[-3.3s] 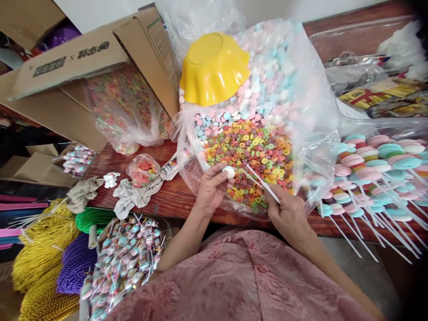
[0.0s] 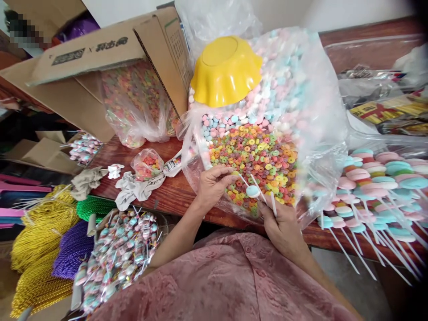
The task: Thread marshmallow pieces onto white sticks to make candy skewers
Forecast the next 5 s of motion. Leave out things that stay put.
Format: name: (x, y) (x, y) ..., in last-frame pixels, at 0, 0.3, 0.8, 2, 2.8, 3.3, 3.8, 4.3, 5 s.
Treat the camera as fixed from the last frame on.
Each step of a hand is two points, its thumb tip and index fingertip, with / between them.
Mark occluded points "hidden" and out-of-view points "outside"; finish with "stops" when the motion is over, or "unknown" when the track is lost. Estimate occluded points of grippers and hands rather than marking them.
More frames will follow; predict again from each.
bunch of white sticks: (265, 198) (262, 203) (267, 201) (261, 206) (276, 196) (278, 203) (281, 206) (281, 211) (289, 195)
blue and white marshmallow: (253, 191) (253, 196) (254, 194) (251, 196) (262, 191) (267, 197) (270, 201) (269, 203) (277, 189)
yellow candy ring: (235, 176) (237, 181) (238, 181) (243, 191) (258, 185) (261, 191) (264, 194) (262, 197) (274, 181)
left hand: (239, 177)/(236, 174) (237, 183)/(235, 181) (240, 184)/(236, 180) (245, 194)/(239, 172) (248, 171)/(250, 174) (208, 135)/(211, 136) (207, 135)/(211, 137) (204, 133)/(209, 134) (247, 171)/(244, 167)
right hand: (261, 204)/(253, 205) (265, 209)/(252, 206) (262, 206)/(257, 213) (263, 212)/(249, 201) (264, 201)/(261, 208) (271, 208)/(264, 205) (274, 214)/(269, 204) (277, 216)/(271, 206) (268, 196)/(267, 198)

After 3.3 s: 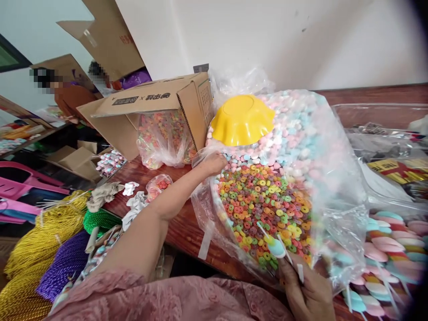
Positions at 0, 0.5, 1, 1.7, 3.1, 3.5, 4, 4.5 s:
bunch of white sticks: (290, 259) (294, 263) (293, 271) (302, 253) (287, 240) (282, 237) (276, 244) (275, 262)
blue and white marshmallow: (277, 249) (281, 253) (279, 257) (288, 242) (272, 232) (269, 233) (262, 234) (265, 260)
yellow candy ring: (270, 240) (274, 243) (272, 247) (284, 232) (270, 223) (266, 224) (258, 226) (258, 252)
blue and white marshmallow: hidden hidden hidden (250, 217) (255, 237) (254, 239) (245, 237) (242, 230)
left hand: (220, 167)/(223, 169) (219, 168)/(223, 169) (216, 165)/(221, 166) (256, 215)/(253, 209) (247, 230)/(244, 219) (252, 234)/(254, 233) (251, 244)/(254, 231) (246, 237)/(247, 222)
right hand: (281, 265)/(273, 257) (285, 272)/(279, 257) (289, 277)/(281, 262) (278, 249)/(276, 251) (261, 242)/(261, 237) (257, 243)/(256, 238) (256, 248)/(255, 249) (269, 275)/(273, 296)

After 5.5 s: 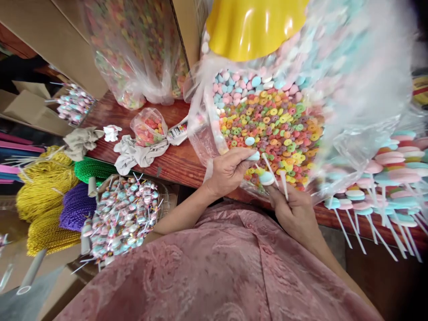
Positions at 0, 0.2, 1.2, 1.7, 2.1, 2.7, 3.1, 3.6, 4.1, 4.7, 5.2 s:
bunch of white sticks: (276, 178) (273, 178) (280, 170) (280, 166) (284, 166) (309, 160) (295, 163) (278, 155) (273, 163) (280, 162) (295, 160)
blue and white marshmallow: (267, 178) (262, 175) (265, 168) (270, 160) (275, 165) (295, 158) (283, 160) (268, 153) (266, 155) (269, 158) (281, 155)
yellow candy ring: (261, 172) (258, 168) (262, 161) (272, 158) (280, 156) (293, 152) (280, 155) (264, 148) (262, 151) (265, 153) (278, 150)
blue and white marshmallow: (253, 156) (255, 151) (257, 148) (268, 147) (276, 155) (292, 146) (278, 149) (261, 142) (259, 146) (260, 148) (277, 144)
green candy ring: hidden hidden hidden hidden hidden hidden hidden (254, 123) (253, 131) (255, 138) (264, 134)
left hand: (254, 164)/(260, 155) (252, 158)/(261, 150) (256, 156)/(262, 145) (269, 158)/(277, 146) (277, 162)/(287, 156) (258, 128)/(259, 130) (260, 123)/(259, 126) (254, 125)/(256, 124) (248, 129)/(254, 130) (253, 136)/(249, 134) (261, 136)/(268, 126)
right hand: (268, 190)/(266, 198) (261, 185)/(259, 195) (265, 176)/(257, 183) (269, 170)/(262, 179) (271, 173)/(262, 175) (292, 166)/(286, 182) (283, 169)/(278, 180) (272, 162)/(267, 169) (272, 166)/(266, 173) (275, 167)/(271, 177) (283, 165)/(279, 178)

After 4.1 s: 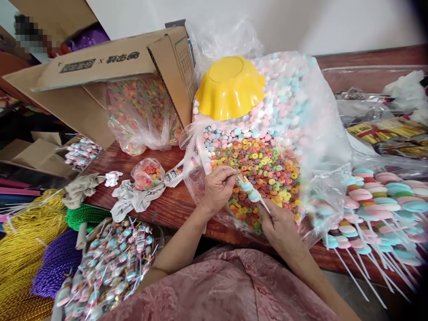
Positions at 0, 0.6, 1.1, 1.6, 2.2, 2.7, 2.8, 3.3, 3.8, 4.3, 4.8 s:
bunch of white sticks: (262, 202) (268, 202) (281, 199) (271, 199) (270, 207) (286, 192) (293, 192) (293, 201) (288, 206) (288, 210) (268, 206)
blue and white marshmallow: (255, 195) (258, 198) (268, 195) (261, 198) (260, 201) (274, 189) (280, 189) (280, 196) (275, 201) (275, 205) (257, 199)
yellow candy ring: (251, 191) (253, 194) (265, 190) (257, 194) (256, 196) (271, 185) (277, 185) (277, 191) (271, 196) (270, 200) (252, 194)
blue and white marshmallow: (247, 186) (248, 189) (263, 185) (254, 188) (252, 192) (269, 180) (275, 180) (273, 186) (268, 192) (267, 195) (248, 190)
green candy ring: (239, 176) (241, 182) (248, 178) (246, 178) (246, 187) (264, 173) (271, 174) (270, 180) (264, 185) (263, 188) (243, 184)
pink and white marshmallow: hidden hidden hidden hidden hidden hidden hidden hidden hidden (227, 141) (234, 175)
left hand: (235, 174)/(240, 174) (239, 181)/(236, 178) (246, 180)/(251, 171) (247, 175)/(244, 178) (252, 187)/(247, 187) (233, 149)/(234, 151) (227, 145)/(228, 146) (229, 143)/(231, 143) (224, 150)/(228, 152) (225, 143)/(227, 146) (234, 180)/(233, 172)
right hand: (261, 206)/(257, 213) (264, 208)/(262, 218) (270, 205)/(271, 218) (266, 207)/(266, 218) (262, 211)/(261, 217) (273, 199)/(269, 201) (277, 200)/(273, 197) (278, 206)/(273, 205) (276, 212)/(276, 222) (275, 216)/(271, 219) (263, 209)/(260, 217)

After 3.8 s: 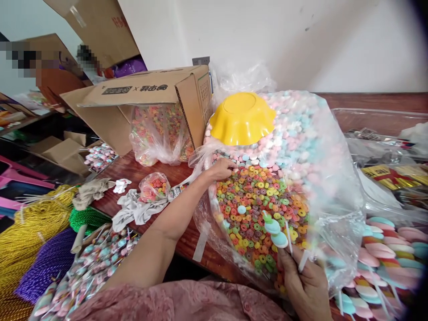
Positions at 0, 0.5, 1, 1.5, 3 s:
bunch of white sticks: (293, 248) (293, 253) (271, 244) (272, 255) (266, 260)
blue and white marshmallow: (280, 239) (278, 244) (260, 233) (260, 243) (252, 245)
yellow candy ring: (276, 233) (274, 237) (255, 227) (255, 236) (248, 238)
blue and white marshmallow: (272, 226) (271, 230) (251, 221) (251, 230) (246, 232)
green candy ring: (268, 218) (266, 222) (246, 214) (246, 222) (243, 224)
pink and white marshmallow: hidden (235, 166) (237, 205) (237, 211) (240, 218)
left hand: (231, 173)/(235, 176) (233, 167)/(234, 170) (237, 210)/(236, 201) (239, 217)/(236, 203) (238, 225)/(237, 212)
right hand: (280, 252)/(279, 264) (278, 258)/(273, 260) (265, 247)/(261, 256) (264, 258)/(260, 266) (257, 261)/(246, 256)

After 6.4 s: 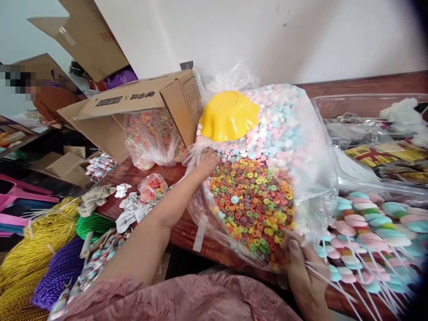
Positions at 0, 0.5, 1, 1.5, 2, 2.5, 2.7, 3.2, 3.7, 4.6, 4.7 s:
bunch of white sticks: (314, 267) (321, 267) (253, 233) (250, 244) (246, 256) (252, 252) (252, 257) (303, 245) (269, 245) (268, 248) (267, 249)
pink and blue marshmallow: hidden hidden (228, 209) (227, 213) (224, 218) (225, 220) (229, 222) (288, 233) (264, 233) (265, 238) (263, 239)
left hand: (215, 161)/(218, 163) (222, 166)/(225, 164) (232, 214)/(229, 202) (231, 219)/(229, 212) (224, 222)/(230, 222) (232, 228)/(231, 216) (234, 230)/(235, 217) (244, 219)/(247, 213) (240, 209)/(242, 205) (235, 221)/(234, 219) (233, 219)/(233, 220)
right hand: (292, 246)/(285, 233) (294, 249)/(287, 232) (262, 250)/(248, 224) (266, 260)/(252, 233) (249, 263)/(234, 239) (252, 258)/(239, 237) (247, 260)/(237, 240) (281, 246)/(282, 262) (274, 254)/(268, 257) (281, 261)/(269, 251) (279, 260)/(268, 249)

